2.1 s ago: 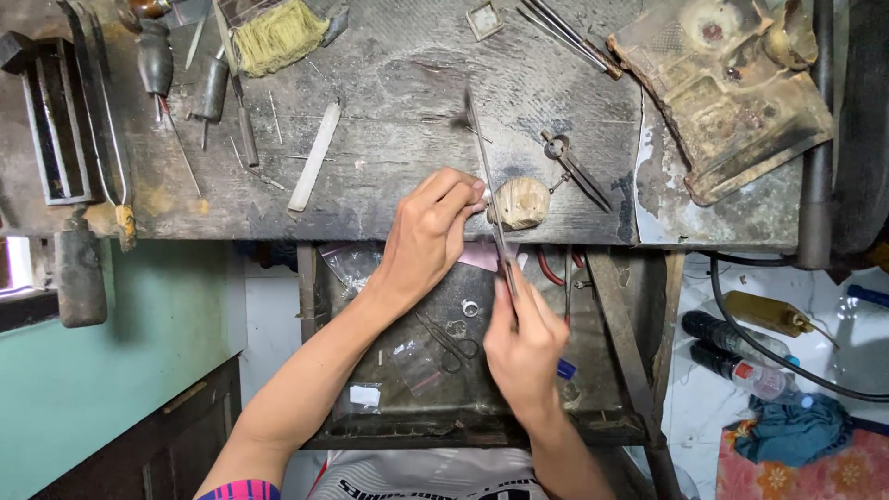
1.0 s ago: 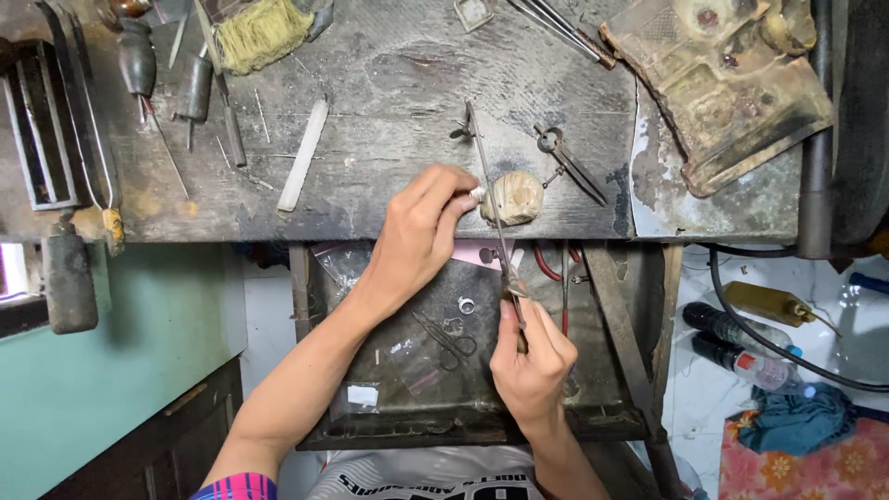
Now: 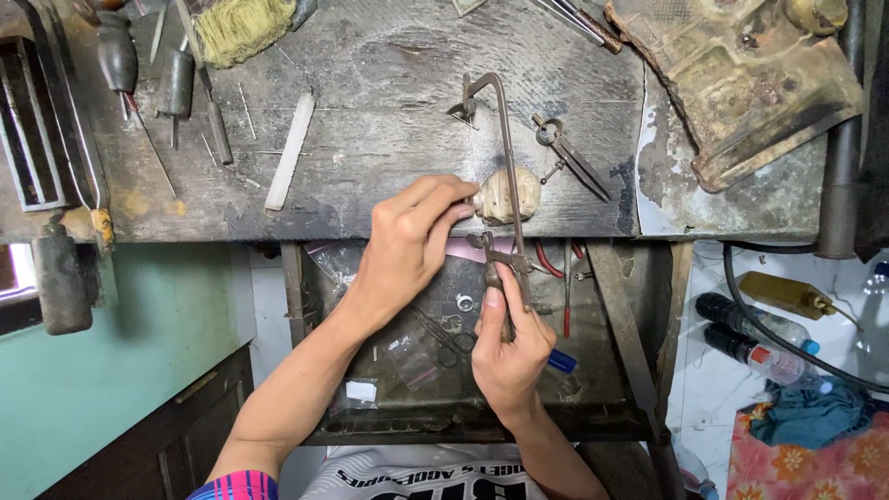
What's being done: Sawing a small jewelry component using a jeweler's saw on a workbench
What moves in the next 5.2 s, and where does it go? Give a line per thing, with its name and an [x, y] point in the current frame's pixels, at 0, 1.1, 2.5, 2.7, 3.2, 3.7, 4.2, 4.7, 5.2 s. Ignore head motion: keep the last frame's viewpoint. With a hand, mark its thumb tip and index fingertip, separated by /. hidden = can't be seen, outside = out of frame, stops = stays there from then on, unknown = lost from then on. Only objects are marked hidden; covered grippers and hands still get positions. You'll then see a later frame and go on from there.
jeweler's saw: [514, 199] [489, 225] [486, 203] [489, 224] [479, 175] [491, 231] [485, 168] [501, 217] [489, 194]
small silver jewelry piece: [475, 200] [472, 177] stops
left hand: [466, 202]/[473, 191] [463, 180]/[464, 184] stops
right hand: [492, 294]/[498, 264] [497, 315]/[507, 287] [496, 304]/[509, 274] [497, 313]/[506, 281] [491, 284]/[501, 251] [495, 316]/[505, 281] [490, 280]/[500, 251] [500, 309]/[505, 280] [491, 294]/[497, 268]

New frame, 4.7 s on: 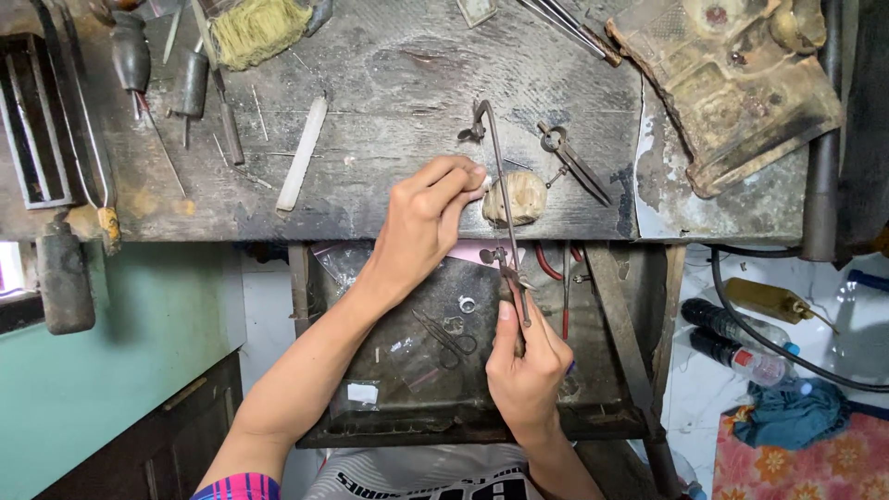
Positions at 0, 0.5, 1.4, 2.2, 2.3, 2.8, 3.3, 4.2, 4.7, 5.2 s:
jeweler's saw: [508, 219] [498, 197] [494, 183] [516, 216] [511, 203] [501, 203] [499, 210] [495, 188] [497, 209] [501, 215]
right hand: [507, 308]/[512, 280] [500, 293]/[505, 268] [497, 289]/[504, 262] [513, 310]/[516, 298] [514, 300]/[517, 285] [509, 295]/[519, 273] [505, 298]/[514, 279] [506, 283]/[519, 258] [511, 299]/[521, 274] [513, 302]/[521, 273]

